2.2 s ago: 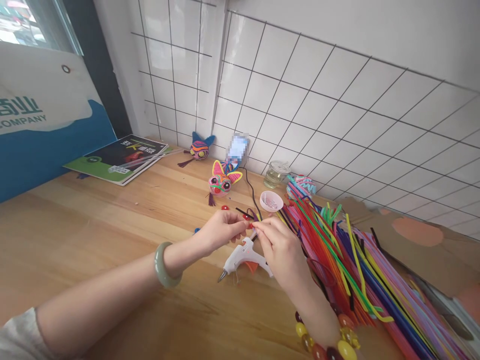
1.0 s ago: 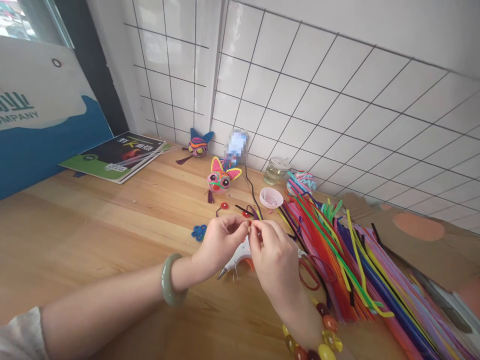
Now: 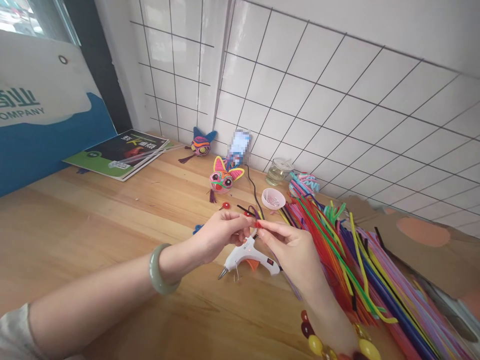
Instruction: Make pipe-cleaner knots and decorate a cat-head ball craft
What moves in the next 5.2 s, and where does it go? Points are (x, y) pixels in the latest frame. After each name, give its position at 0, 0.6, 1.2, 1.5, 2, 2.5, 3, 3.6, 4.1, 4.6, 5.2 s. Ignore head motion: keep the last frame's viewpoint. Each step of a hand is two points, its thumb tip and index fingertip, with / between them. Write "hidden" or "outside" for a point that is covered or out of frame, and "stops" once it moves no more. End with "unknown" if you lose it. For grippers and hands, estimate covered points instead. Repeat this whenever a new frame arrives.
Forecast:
small red bead: (257, 224) (254, 224) (256, 226) (255, 226) (253, 226) (248, 232) (244, 231) (247, 229) (248, 227) stops
blue pipe-cleaner flower knot: (198, 229) (198, 229) (198, 229) (198, 229) (198, 229) (202, 232) (228, 222) (244, 227) (245, 225) stops
left hand: (255, 222)/(253, 234) (259, 223)/(254, 234) (258, 223)/(255, 236) (260, 226)/(254, 236) (258, 222)/(252, 235) (200, 235)/(199, 230) (233, 228)/(232, 231) (255, 233)/(248, 229) (252, 231)/(252, 229) (254, 227)/(252, 228) (259, 230)/(257, 230)
right hand: (259, 230)/(255, 222) (257, 230)/(253, 223) (265, 229)/(256, 225) (263, 229)/(255, 227) (261, 230)/(253, 227) (257, 235)/(250, 233) (253, 234)/(247, 234) (258, 232)/(249, 230) (257, 235)/(249, 228) (264, 229)/(254, 224) (259, 233)/(252, 228)

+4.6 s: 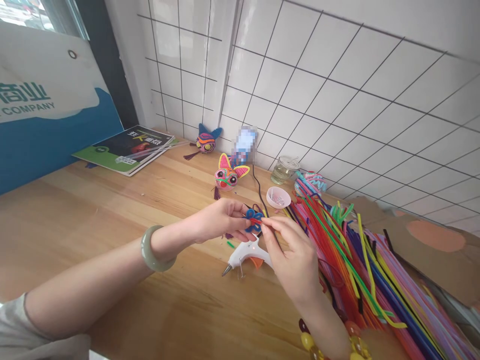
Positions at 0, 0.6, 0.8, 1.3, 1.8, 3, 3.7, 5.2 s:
blue pipe-cleaner flower knot: (253, 220) (255, 221) (255, 221) (256, 220) (256, 221) (258, 221) hidden (214, 214)
left hand: (259, 225)/(257, 226) (265, 228)/(263, 228) (263, 228)/(262, 228) (263, 225)/(261, 227) (264, 222)/(259, 228) (264, 221)/(261, 227) (255, 223)/(250, 235) (265, 230)/(256, 239)
right hand: (270, 228)/(260, 222) (265, 231)/(258, 226) (263, 232)/(257, 226) (262, 232)/(256, 226) (268, 228)/(263, 221) (270, 227)/(265, 225) (264, 232)/(257, 230) (267, 233)/(262, 234)

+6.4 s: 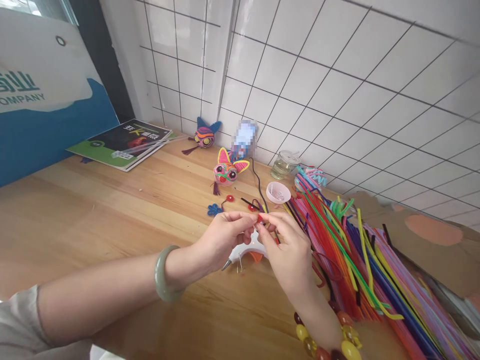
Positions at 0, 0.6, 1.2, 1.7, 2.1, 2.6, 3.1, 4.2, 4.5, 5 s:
left hand: (259, 216)/(257, 230) (265, 220)/(258, 233) (262, 219)/(255, 232) (261, 220)/(252, 236) (263, 218)/(259, 235) (262, 222)/(256, 236) (263, 221)/(255, 232) (269, 224)/(265, 237) stops
right hand: (262, 224)/(258, 217) (261, 228)/(257, 226) (265, 227)/(264, 219) (262, 230)/(255, 232) (266, 229)/(259, 223) (261, 231)/(256, 230) (263, 229)/(257, 226) (266, 227)/(261, 225) stops

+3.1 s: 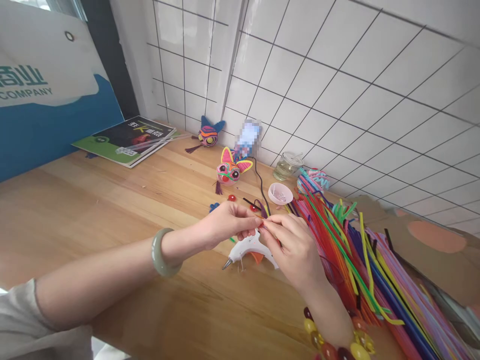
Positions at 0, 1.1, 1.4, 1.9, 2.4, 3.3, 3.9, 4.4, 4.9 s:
small red bead: (263, 223) (267, 226) (267, 225) (267, 225) (263, 220) (273, 223) hidden hidden hidden
blue pipe-cleaner flower knot: (214, 208) (214, 208) (214, 208) (214, 208) (214, 208) (214, 208) (220, 209) (232, 193) (238, 188)
white hot glue gun: (249, 246) (249, 246) (249, 246) (249, 246) (249, 246) (249, 246) (250, 246) (269, 222) (281, 215)
left hand: (267, 222)/(258, 232) (273, 225)/(268, 238) (271, 224)/(268, 235) (271, 223)/(268, 235) (265, 217)/(263, 229) (221, 190)/(220, 197) (218, 213)/(214, 209) (234, 194)/(236, 196) (241, 190)/(240, 191)
right hand: (265, 229)/(259, 226) (270, 227)/(264, 225) (270, 229)/(267, 224) (270, 228)/(268, 224) (269, 223)/(262, 220) (271, 223)/(272, 231) (253, 250)/(259, 255) (269, 229)/(265, 232) (279, 231)/(287, 223)

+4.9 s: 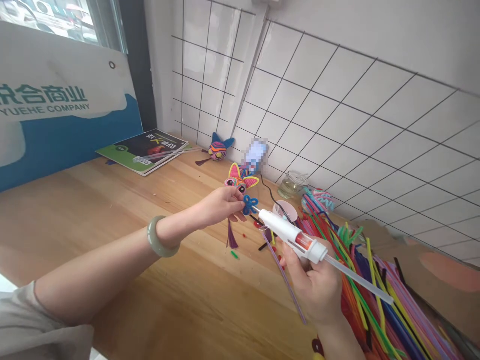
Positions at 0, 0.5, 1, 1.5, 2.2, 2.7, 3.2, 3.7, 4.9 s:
blue pipe-cleaner flower knot: (250, 205) (251, 208) (253, 208) (253, 208) (253, 209) (252, 208) (251, 207) (247, 195) (257, 216)
white hot glue gun: (289, 233) (286, 235) (288, 234) (288, 234) (286, 234) (288, 233) (301, 228) (244, 257) (240, 258)
left hand: (248, 205)/(247, 206) (249, 209)/(250, 211) (249, 208)/(250, 211) (248, 208)/(251, 210) (248, 210)/(251, 212) (247, 210)/(250, 211) (247, 208)/(248, 209) (239, 195)/(240, 196) (248, 215)/(247, 216)
right hand: (284, 249)/(292, 242) (282, 249)/(292, 241) (282, 249)/(292, 240) (282, 249)/(291, 240) (282, 249)/(288, 243) (282, 248)/(290, 241) (297, 241)/(292, 244) (245, 261)/(247, 267) (276, 252)/(271, 249)

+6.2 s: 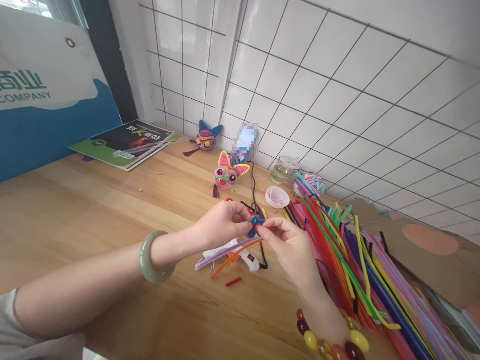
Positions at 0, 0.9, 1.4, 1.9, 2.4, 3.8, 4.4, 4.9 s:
blue pipe-cleaner flower knot: (256, 225) (259, 228) (259, 227) (269, 222) (283, 217) (448, 229) (318, 218) (278, 222)
lavender pipe cleaner: (227, 251) (225, 252) (226, 250) (249, 229) (239, 248) (320, 311) (293, 273) (293, 273)
orange pipe cleaner: (234, 256) (234, 256) (235, 255) (241, 251) (272, 250) (283, 262) (278, 258) (278, 258)
left hand: (255, 228)/(253, 230) (256, 229)/(256, 231) (254, 225)/(257, 231) (259, 228)/(263, 222) (268, 255)/(267, 256) (319, 248)/(316, 243) (310, 226)/(306, 217) (277, 217)/(272, 220)
right hand: (258, 226)/(262, 228) (257, 229)/(266, 219) (258, 227)/(265, 220) (270, 220)/(281, 215) (285, 218)/(295, 213) (460, 233)/(475, 225) (325, 219)/(330, 205) (280, 220)/(285, 204)

